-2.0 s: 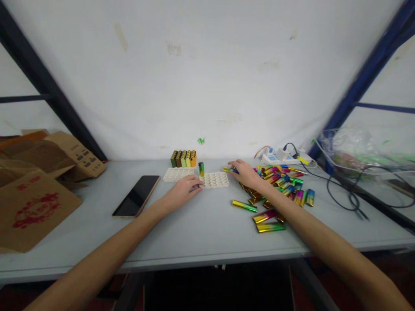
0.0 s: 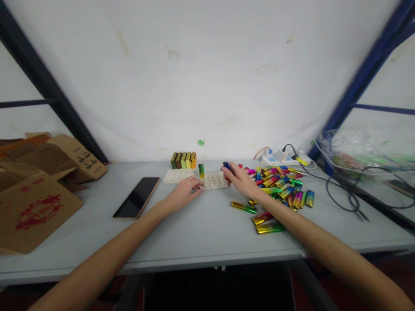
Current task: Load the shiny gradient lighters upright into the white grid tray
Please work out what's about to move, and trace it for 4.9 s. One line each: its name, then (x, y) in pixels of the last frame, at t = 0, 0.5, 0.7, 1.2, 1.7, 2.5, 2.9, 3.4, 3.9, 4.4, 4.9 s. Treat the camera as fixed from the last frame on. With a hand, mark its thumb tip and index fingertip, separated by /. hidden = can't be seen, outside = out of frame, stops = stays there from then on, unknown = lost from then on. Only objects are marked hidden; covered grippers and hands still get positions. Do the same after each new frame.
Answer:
blue and gold gradient lighter: (227, 171) (211, 166) (209, 169) stops
pink and gold gradient lighter: hidden hidden hidden hidden hidden (237, 168) (234, 168) (237, 168) (235, 171) (233, 172) (220, 168)
right hand: (223, 169)/(224, 175) (207, 165)/(212, 171) (206, 170)/(212, 175) (204, 171)/(214, 173) (217, 171)/(216, 169) (233, 173)/(234, 171) (238, 171)/(238, 169) (233, 163)/(233, 169) (230, 162)/(238, 176) (225, 167)/(232, 178) (214, 165)/(221, 172)

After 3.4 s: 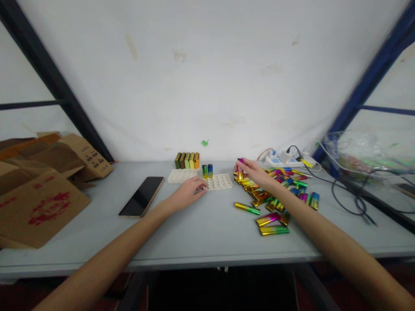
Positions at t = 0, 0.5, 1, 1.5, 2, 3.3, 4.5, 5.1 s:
pink and gold gradient lighter: (241, 168) (239, 172) (237, 173) (223, 168) (217, 168) stops
red and gold gradient lighter: hidden hidden hidden hidden hidden (231, 166) (240, 171) (232, 168)
right hand: (236, 163)/(236, 170) (234, 163)/(241, 177) (229, 168)/(235, 179) (218, 165)/(224, 173) (215, 168)/(219, 169) (230, 169)/(230, 169) (230, 166)/(241, 178) (226, 169)/(229, 174)

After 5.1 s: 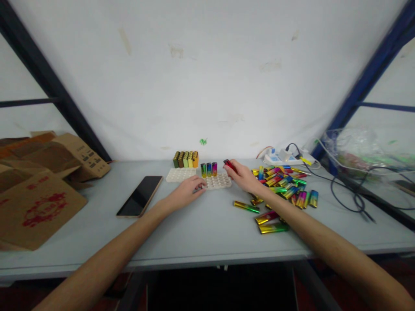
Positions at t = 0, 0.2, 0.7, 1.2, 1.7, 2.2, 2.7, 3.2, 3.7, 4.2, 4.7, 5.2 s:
red and gold gradient lighter: (231, 167) (226, 166) (217, 167) (219, 170) stops
red and gold gradient lighter: hidden hidden hidden hidden hidden (240, 173) (241, 157) (240, 161) (239, 170) (239, 172) (230, 168) (226, 171)
right hand: (225, 167)/(228, 172) (225, 167)/(225, 169) (219, 167)/(221, 169) (220, 171)/(221, 169) (229, 170)/(227, 170) (243, 175)/(242, 174) (245, 157)/(244, 157) (239, 160)/(238, 161) (229, 167)/(238, 176) (229, 170)/(236, 178) (228, 167)/(228, 168) (226, 172)/(225, 171)

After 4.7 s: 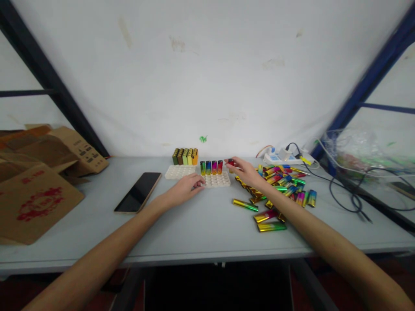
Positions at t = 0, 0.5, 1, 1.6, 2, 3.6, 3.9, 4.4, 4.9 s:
black and gold gradient lighter: hidden hidden hidden (243, 175) (245, 163) hidden (228, 175) (211, 172) (209, 171)
left hand: (202, 187)/(204, 186) (202, 188)/(204, 187) (202, 188)/(204, 187) (204, 188)/(205, 187) (207, 189)/(208, 188) (209, 188)/(211, 187) stops
right hand: (228, 165)/(227, 165) (226, 170)/(225, 169) (226, 174)/(230, 176) (243, 176)/(244, 177) (242, 161)/(242, 161) unknown

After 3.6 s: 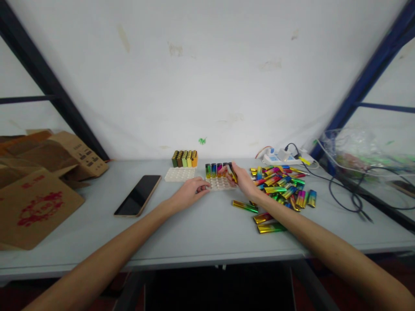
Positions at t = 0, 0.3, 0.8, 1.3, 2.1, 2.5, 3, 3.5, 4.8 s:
black and gold gradient lighter: hidden (227, 177) (210, 174) (208, 173) stops
black and gold gradient lighter: hidden hidden hidden hidden hidden (245, 178) (240, 171) (240, 172) (222, 175)

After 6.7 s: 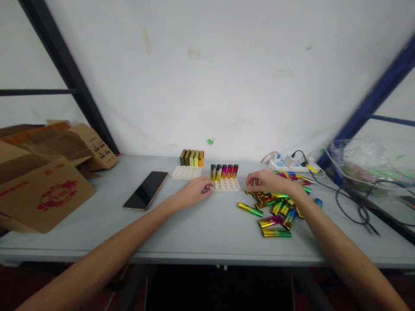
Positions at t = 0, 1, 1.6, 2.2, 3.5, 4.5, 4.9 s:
black and gold gradient lighter: (252, 187) (246, 171) (247, 177) (240, 175) (224, 173) stops
black and gold gradient lighter: hidden (254, 187) hidden hidden hidden (254, 184) (249, 176)
right hand: (248, 188)/(248, 187) (241, 172)/(243, 175) (240, 168)/(249, 182) (236, 171)/(240, 179) (223, 172)/(220, 162) (253, 189)/(254, 186) (244, 176)/(245, 171)

